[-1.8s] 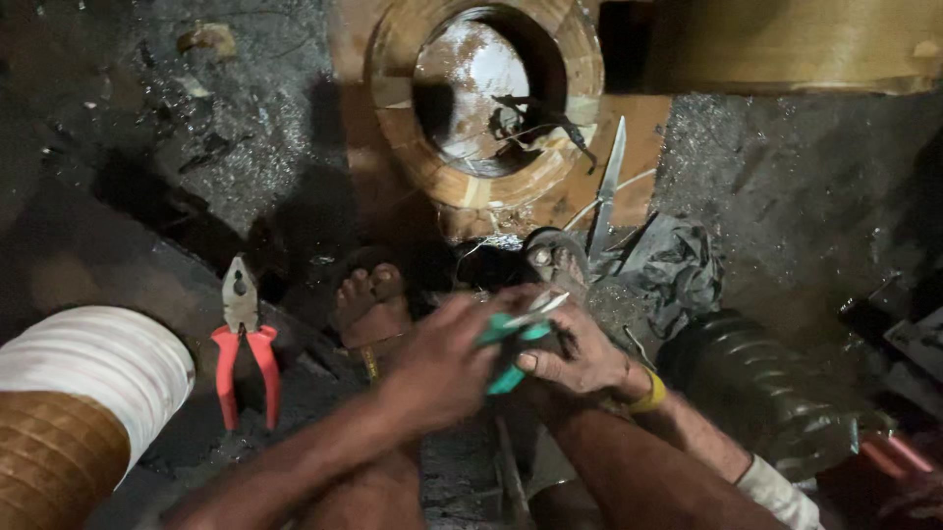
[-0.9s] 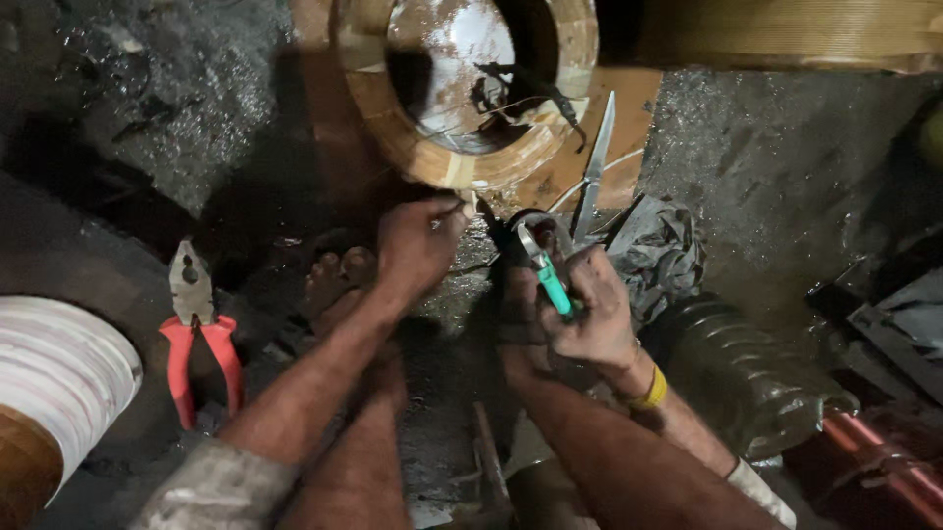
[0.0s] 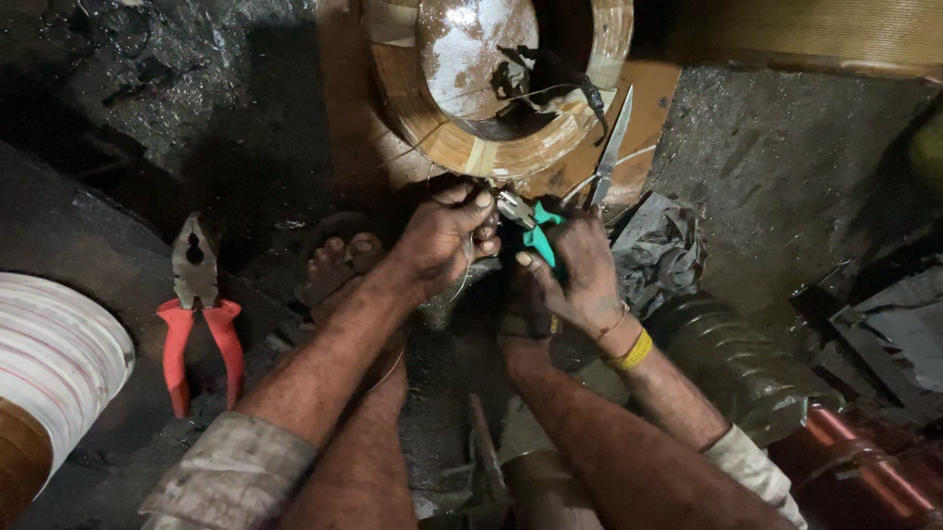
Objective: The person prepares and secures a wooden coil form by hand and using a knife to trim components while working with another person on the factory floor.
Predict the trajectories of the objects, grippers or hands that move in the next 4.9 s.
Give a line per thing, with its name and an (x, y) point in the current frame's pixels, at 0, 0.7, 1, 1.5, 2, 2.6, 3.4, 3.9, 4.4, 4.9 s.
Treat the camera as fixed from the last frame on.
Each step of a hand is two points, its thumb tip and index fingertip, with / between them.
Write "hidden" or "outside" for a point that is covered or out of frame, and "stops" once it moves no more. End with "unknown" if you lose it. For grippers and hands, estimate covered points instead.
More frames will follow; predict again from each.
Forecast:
green-handled wire cutters: (532, 227) (530, 221) (524, 224) (523, 224) (582, 221) (517, 270) (473, 310) (462, 311) (541, 256) (568, 256)
short piece of wire: (466, 265) (464, 269) (463, 270) (463, 269) hidden hidden (419, 310) (406, 317) (441, 363) (481, 416)
left hand: (490, 197)/(490, 197) (484, 198)/(483, 199) (485, 199)/(486, 201) (482, 199)/(482, 198) (481, 212)/(478, 202) (461, 208)/(457, 211) (393, 322)/(407, 312) (394, 332)/(405, 320) (417, 179)/(332, 80) (450, 416)/(454, 403)
right hand: (521, 261)/(547, 243) (537, 247)/(556, 221) (520, 260)/(546, 191) (521, 278)/(546, 184) (561, 256)/(569, 230) (543, 309)/(541, 249) (469, 353)/(497, 340) (458, 353)/(485, 340) (553, 287)/(568, 271) (599, 261)/(617, 223)

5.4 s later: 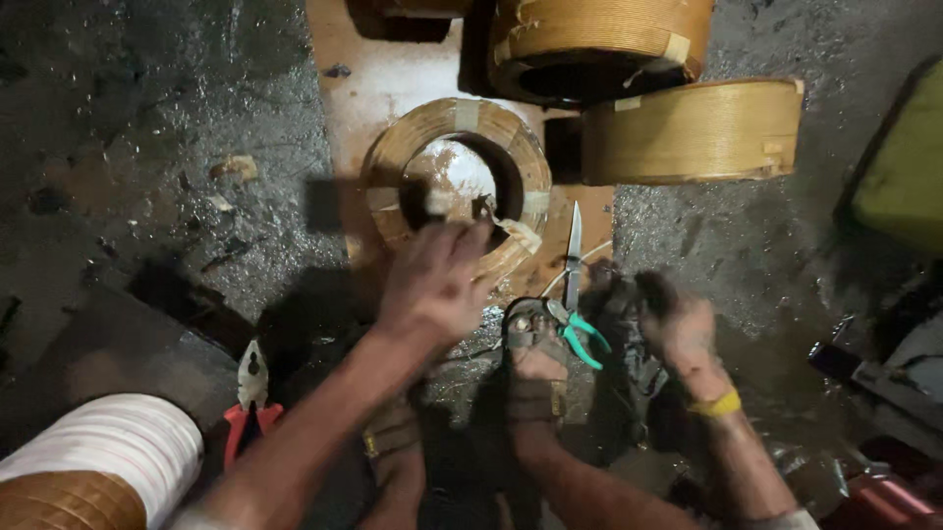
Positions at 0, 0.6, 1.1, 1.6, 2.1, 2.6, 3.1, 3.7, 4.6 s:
tan taped coil: (457, 187) (457, 187) (456, 199) (412, 272) (262, 0) outside (395, 72) stops
orange-brown taped coil: (410, 9) (410, 9) (410, 9) outside (486, 270) (495, 277) (477, 285) (467, 219) (476, 227)
dark scrap of wrapping strip: (504, 225) (621, 358) (604, 366) (604, 366) hidden hidden hidden hidden hidden
left hand: (491, 278)/(485, 223) (578, 386)/(625, 341) (478, 268)/(473, 247) (438, 342)/(414, 261) (385, 110)/(361, 87) (436, 94)/(436, 48) (422, 290)/(423, 270) (445, 316)/(427, 312) (439, 303)/(435, 305)
right hand: (635, 291)/(639, 270) (718, 289)/(748, 266) outside outside (500, 301)/(511, 241) (508, 319)/(510, 264) (502, 348)/(501, 260) (494, 320)/(447, 257) (589, 277)/(620, 237)

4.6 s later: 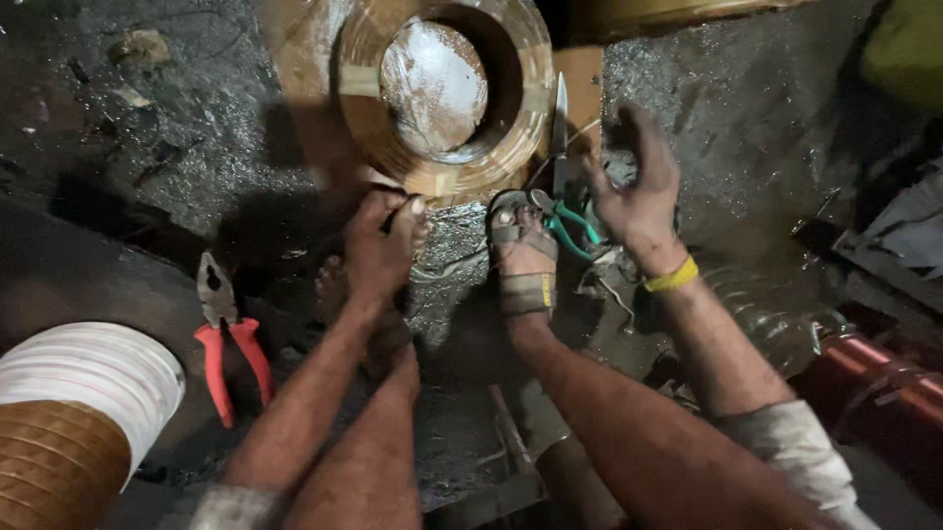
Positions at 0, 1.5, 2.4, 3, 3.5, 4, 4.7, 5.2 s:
orange-brown taped coil: (445, 88) (445, 88) (472, 158) (422, 76) (409, 85) stops
steel knife blade: (560, 135) (643, 157) (574, 162) (521, 236) (501, 239) (490, 236) (515, 235) (504, 238)
left hand: (416, 205)/(413, 208) (462, 230)/(446, 240) (483, 297)/(437, 190) (416, 202)/(449, 155) (402, 221)/(352, 142) (447, 226)/(462, 222) (458, 254)/(454, 251) (452, 256)/(455, 263)
right hand: (586, 159)/(623, 105) (607, 158)/(605, 136) (531, 221)/(509, 205) (524, 214)/(512, 209) (466, 248)/(468, 254) (468, 252)/(462, 257) (482, 246)/(485, 231) (466, 232)/(466, 239)

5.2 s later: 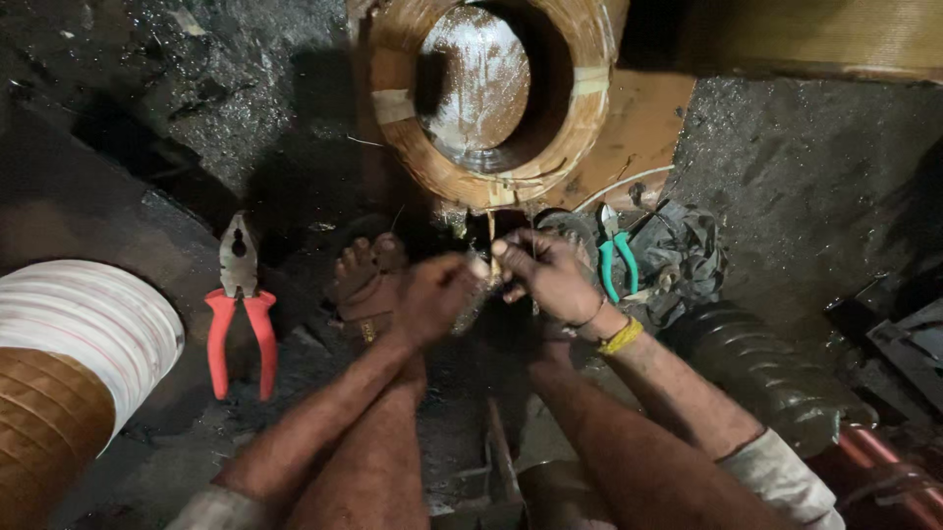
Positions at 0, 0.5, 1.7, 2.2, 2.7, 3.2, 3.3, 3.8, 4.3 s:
steel knife blade: (535, 262) (515, 248) (503, 259) (489, 318) (586, 265) (536, 246) (536, 248) (545, 244) (547, 246)
left hand: (479, 271)/(478, 276) (498, 224)/(492, 218) (476, 230)/(471, 240) (474, 221)/(472, 234) (486, 231)/(481, 241) (477, 233)/(482, 242) (478, 227)/(478, 233) (481, 228)/(483, 227) (468, 261)/(469, 260)
right hand: (498, 249)/(494, 255) (482, 266)/(495, 262) (505, 281)/(516, 268) (516, 306)/(512, 292) (548, 282)/(568, 258) (508, 255)/(497, 257) (507, 257)/(500, 264) (507, 257)/(505, 259) (509, 258)/(507, 257)

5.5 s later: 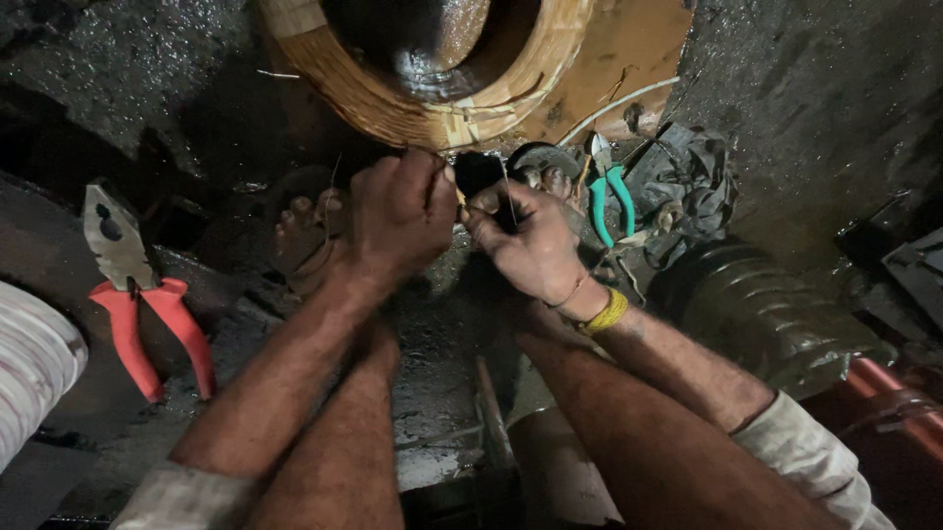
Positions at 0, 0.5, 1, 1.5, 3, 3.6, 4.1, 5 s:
steel knife blade: (511, 206) (517, 195) (521, 194) (523, 195) (515, 198) (505, 198) (520, 197) (544, 190)
left hand: (448, 173)/(434, 168) (464, 195)/(472, 186) (467, 180)/(484, 191) (452, 217)/(475, 183) (444, 188)/(448, 169) (448, 178)/(462, 185) (449, 174)/(441, 195) (374, 196)/(371, 186)
right hand: (472, 222)/(478, 215) (471, 215)/(472, 213) (472, 214)/(470, 216) (474, 215)/(475, 212) (470, 214)/(468, 211) (469, 218)/(466, 216) (471, 214)/(472, 211) (499, 207)/(493, 206)

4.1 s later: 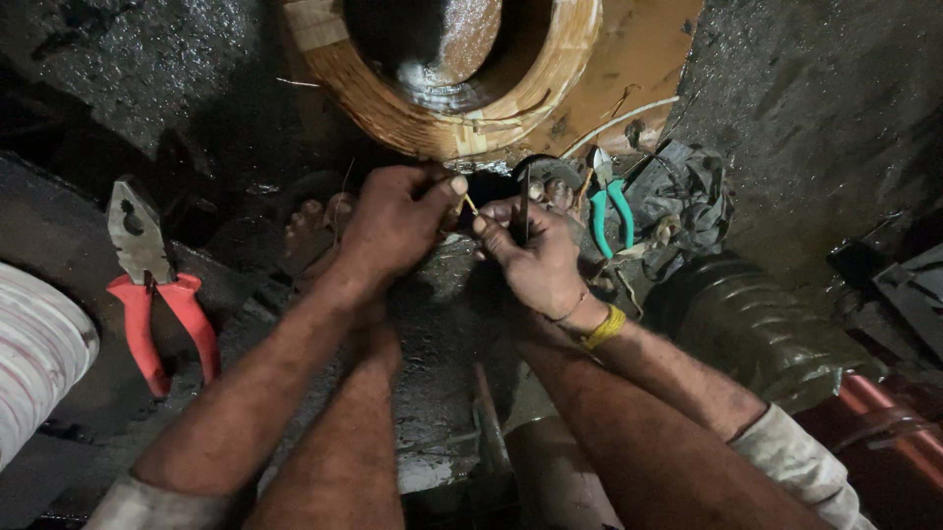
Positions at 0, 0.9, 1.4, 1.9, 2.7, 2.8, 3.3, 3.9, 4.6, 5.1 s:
steel knife blade: (526, 211) (549, 204) (535, 210) (526, 209) (516, 229) (518, 229) (526, 219) (534, 231) (526, 224) (491, 191)
left hand: (459, 186)/(450, 206) (386, 204)/(384, 195) (456, 189)/(450, 198) (446, 187)/(447, 181) (464, 196)/(484, 170) (461, 197)/(478, 172) (453, 195)/(449, 191) (465, 221)/(471, 212) (438, 230)/(442, 238) (445, 243)/(441, 239)
right hand: (478, 224)/(479, 222) (505, 219)/(500, 218) (492, 223)/(490, 222) (487, 223)/(480, 221) (500, 215)/(479, 225) (502, 213)/(487, 224) (498, 217)/(493, 219) (480, 235)/(483, 228) (486, 234)/(478, 226) (451, 207)/(451, 216)

